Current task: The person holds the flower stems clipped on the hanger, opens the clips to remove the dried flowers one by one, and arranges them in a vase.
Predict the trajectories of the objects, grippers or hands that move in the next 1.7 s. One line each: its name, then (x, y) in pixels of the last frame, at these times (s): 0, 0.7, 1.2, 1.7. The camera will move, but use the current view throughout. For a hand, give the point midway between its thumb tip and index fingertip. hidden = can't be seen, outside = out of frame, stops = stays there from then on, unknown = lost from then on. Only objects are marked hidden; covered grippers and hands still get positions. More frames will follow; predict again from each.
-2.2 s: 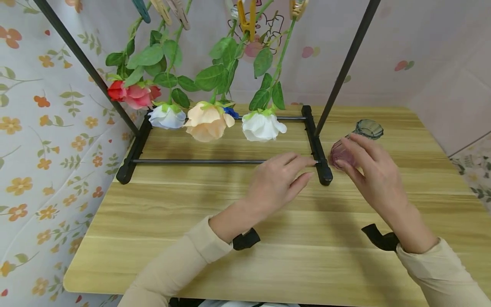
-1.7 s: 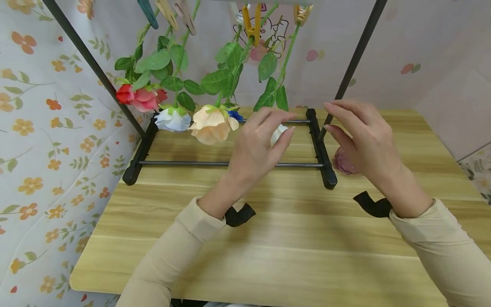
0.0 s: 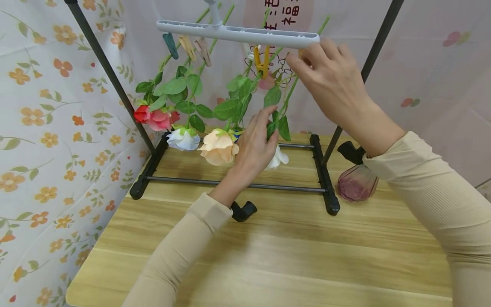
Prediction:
white rose: (279, 132) (265, 137) (260, 138) (259, 141)
left hand: (280, 117) (275, 120) (269, 125) (266, 129)
right hand: (301, 57) (302, 45) (302, 46) (307, 54)

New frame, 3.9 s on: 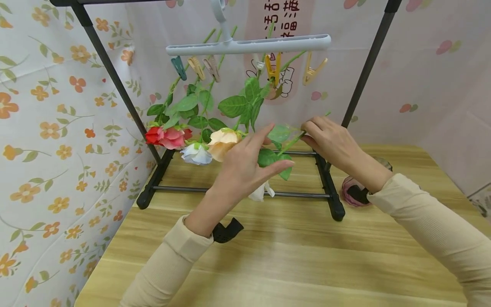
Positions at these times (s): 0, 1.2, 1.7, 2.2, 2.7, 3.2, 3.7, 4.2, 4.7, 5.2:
white rose: (275, 157) (456, 85) outside (425, 121) (410, 117) (406, 120) (402, 112) stops
peach rose: (233, 129) (233, 129) (261, 128) (261, 128) (259, 129) (258, 129) (258, 130) (257, 130) (253, 130) (246, 129)
left hand: (285, 145) (249, 107) (261, 117) (260, 118) (260, 120) (260, 120) (260, 120) (259, 120) (256, 121) (251, 122)
right hand: (305, 134) (381, 120) (434, 126) (394, 147) (389, 147) (395, 151) (409, 129) (358, 111) (295, 76) (272, 57)

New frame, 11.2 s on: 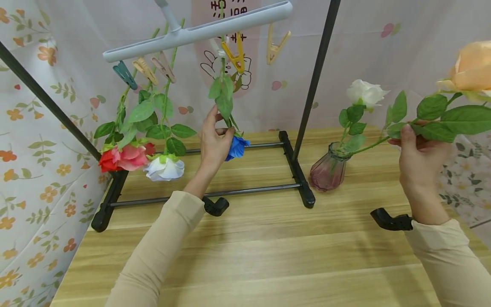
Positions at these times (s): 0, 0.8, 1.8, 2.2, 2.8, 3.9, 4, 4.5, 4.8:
peach rose: (456, 101) (384, 108) (378, 113) stops
deep blue rose: (232, 128) (231, 132) (230, 134) (231, 134) (227, 135) (211, 140) (209, 140) (205, 140) hidden
left hand: (230, 114) (231, 119) (230, 121) (230, 122) (225, 122) (211, 125) (209, 125) (204, 126) unknown
right hand: (414, 122) (365, 137) (380, 143) (388, 149) (344, 153) (233, 108) (225, 100) (207, 63) unknown

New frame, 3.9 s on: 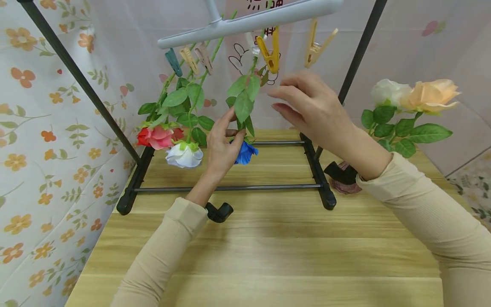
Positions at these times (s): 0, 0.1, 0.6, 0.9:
right hand: (275, 100) (268, 91) (252, 53) unknown

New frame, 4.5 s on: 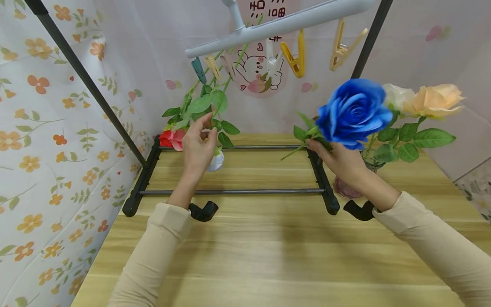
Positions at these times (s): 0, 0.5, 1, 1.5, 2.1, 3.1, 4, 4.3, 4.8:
deep blue rose: hidden (464, 127) (484, 137) (466, 118) (444, 120) (425, 132) (413, 153) stops
pale blue-white rose: (216, 145) (216, 145) (227, 151) (228, 153) (229, 155) (230, 156) (231, 157) (228, 159) (226, 160)

